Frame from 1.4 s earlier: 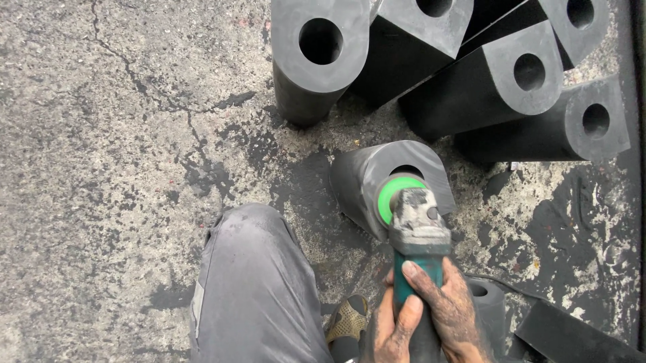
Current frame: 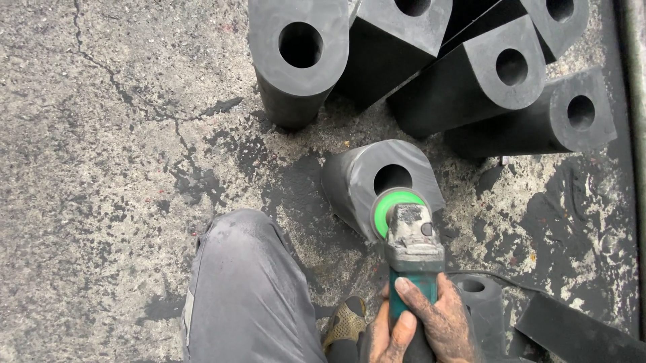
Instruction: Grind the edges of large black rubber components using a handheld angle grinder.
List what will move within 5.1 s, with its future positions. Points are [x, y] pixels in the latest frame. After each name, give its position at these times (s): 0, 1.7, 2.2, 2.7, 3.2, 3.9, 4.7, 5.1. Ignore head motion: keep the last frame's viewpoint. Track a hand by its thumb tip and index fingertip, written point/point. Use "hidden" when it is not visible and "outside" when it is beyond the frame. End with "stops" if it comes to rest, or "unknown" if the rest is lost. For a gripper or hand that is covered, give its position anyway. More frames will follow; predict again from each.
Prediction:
teal angle grinder with green disc: [415, 267] [411, 267] [469, 308] [469, 298] [437, 312] [458, 292] [459, 286] [444, 292]
left hand: [402, 313]/[398, 284] [392, 323]/[367, 303] outside/[444, 319] [474, 357]/[450, 311] outside/[417, 324] [457, 341]/[442, 306] [451, 344]/[437, 306] [434, 348]/[412, 315]
right hand: [400, 277]/[401, 274] [441, 293]/[437, 279] [463, 331]/[464, 310] [463, 325]/[459, 302] [442, 339]/[445, 312] [451, 311]/[448, 294] [445, 312]/[446, 292] [436, 317]/[438, 297]

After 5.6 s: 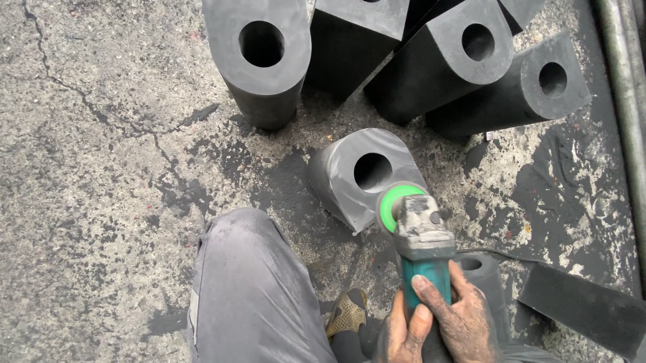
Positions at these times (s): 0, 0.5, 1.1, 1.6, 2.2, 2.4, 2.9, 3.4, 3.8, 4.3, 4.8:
teal angle grinder with green disc: [425, 256] [415, 253] [420, 268] [419, 267] [424, 265] [424, 260] [420, 266] [408, 270] [413, 272] [413, 263] [447, 258]
left hand: [417, 307]/[405, 285] [410, 302]/[404, 274] [414, 318]/[398, 294] [418, 315]/[405, 288] [418, 316]/[403, 289] [418, 313]/[412, 287] [412, 315]/[399, 290] [407, 319]/[390, 295] [416, 319]/[407, 285] [411, 310]/[400, 283] [434, 312]/[421, 273]
right hand: [417, 281]/[424, 265] [405, 274]/[415, 258] [413, 291]/[420, 272] [416, 289]/[426, 270] [414, 287]/[424, 275] [412, 285]/[422, 274] [409, 288]/[418, 271] [400, 291]/[411, 269] [404, 295]/[414, 273] [403, 288]/[413, 268] [438, 275]/[438, 255]

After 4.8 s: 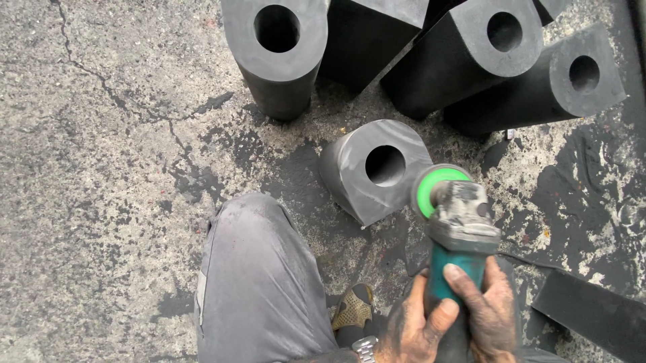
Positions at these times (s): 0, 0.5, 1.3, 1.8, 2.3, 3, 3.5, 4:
teal angle grinder with green disc: [460, 251] [436, 260] [413, 254] [415, 255] [419, 259] [396, 234] [411, 253] [421, 257]
left hand: [445, 304]/[432, 266] [429, 294]/[419, 273] [408, 294]/[399, 274] [408, 293]/[397, 273] [410, 298]/[401, 278] [395, 279]/[387, 264] [409, 296]/[393, 272] [418, 297]/[404, 274]
right hand: [451, 268]/[451, 248] [429, 268]/[424, 261] [403, 265]/[398, 262] [403, 267]/[398, 263] [408, 269]/[401, 268] [386, 249]/[384, 249] [403, 264]/[402, 262] [413, 265]/[407, 265]

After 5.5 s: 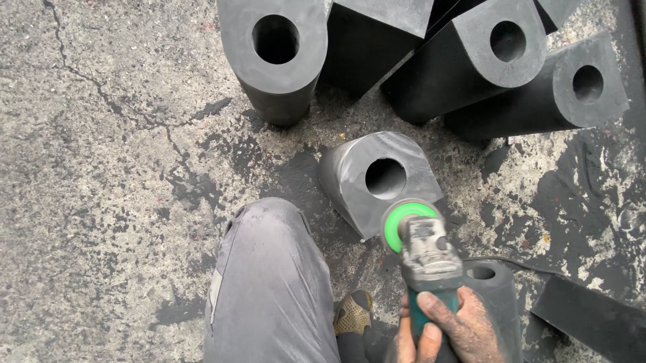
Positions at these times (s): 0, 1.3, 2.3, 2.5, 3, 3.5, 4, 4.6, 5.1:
teal angle grinder with green disc: [434, 284] [452, 262] [464, 249] [424, 263] [428, 251] [441, 248] [529, 248] [457, 290] [467, 276]
black D-shaped rubber block with hole: [378, 183] [378, 183] [378, 183] [378, 183] [378, 183] [383, 174] [381, 176] [367, 190] [366, 190]
left hand: [425, 324]/[410, 297] [442, 308]/[419, 285] [327, 127]/[320, 126] [337, 98]/[328, 103] [354, 120]/[345, 123] [369, 131]/[356, 131] [377, 158]/[374, 127] [375, 172]/[392, 134] [383, 171]/[390, 134]
right hand: [425, 294]/[417, 290] [448, 272]/[431, 270] [443, 269]/[458, 250] [406, 289]/[426, 254] [415, 275]/[437, 241] [430, 269]/[449, 243] [500, 268]/[529, 230] [441, 312]/[465, 264] [446, 301]/[468, 268]

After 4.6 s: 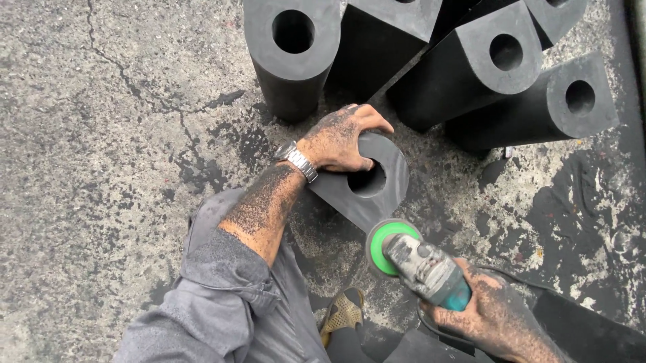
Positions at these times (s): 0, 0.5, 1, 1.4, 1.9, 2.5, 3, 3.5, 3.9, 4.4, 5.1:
teal angle grinder with green disc: [444, 287] [454, 273] [459, 269] [460, 255] [445, 276] [453, 241] [453, 238] [430, 266] [452, 266] [443, 291] [448, 285]
left hand: [370, 166]/[388, 132] [377, 166]/[385, 133] [392, 152]/[379, 126] [378, 142]/[397, 136] [374, 139]/[399, 135] [371, 139]/[395, 133] stops
right hand: [427, 306]/[452, 265] [432, 295]/[456, 267] [430, 290]/[453, 270] [427, 275]/[452, 249] [417, 297]/[436, 262] [426, 267]/[445, 243] [418, 258]/[438, 235] [414, 294]/[439, 249] [430, 292]/[457, 255] [426, 313]/[444, 273] [423, 305]/[462, 258]

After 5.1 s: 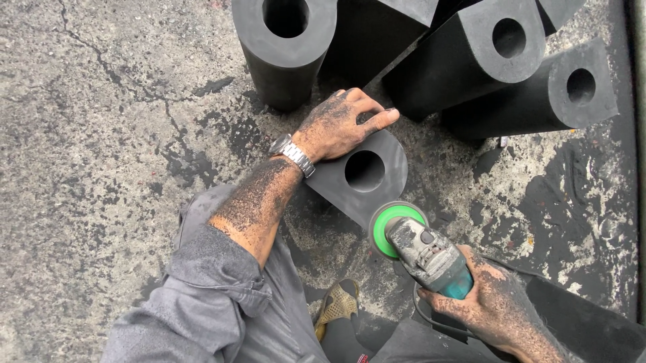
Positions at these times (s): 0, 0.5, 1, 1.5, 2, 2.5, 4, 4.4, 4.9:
teal angle grinder with green disc: [449, 276] [497, 258] [458, 276] [438, 275] [454, 254] [449, 243] [449, 249] [446, 250] [459, 219]
black D-shaped rubber block with hole: [360, 176] [373, 173] [364, 172] [354, 176] [352, 175] stops
left hand: [371, 127]/[400, 117] [381, 122]/[407, 109] [360, 154]/[354, 129] [367, 128]/[381, 116] [362, 120]/[381, 112] [358, 118]/[379, 109] [355, 118]/[376, 105] [355, 116]/[373, 104] [353, 113]/[370, 97]
right hand: [425, 296]/[462, 250] [466, 275]/[496, 257] [437, 296]/[471, 255] [417, 293]/[447, 252] [428, 278]/[440, 251] [419, 266]/[436, 237] [426, 269]/[446, 240] [422, 273]/[441, 243] [428, 243]/[444, 214]

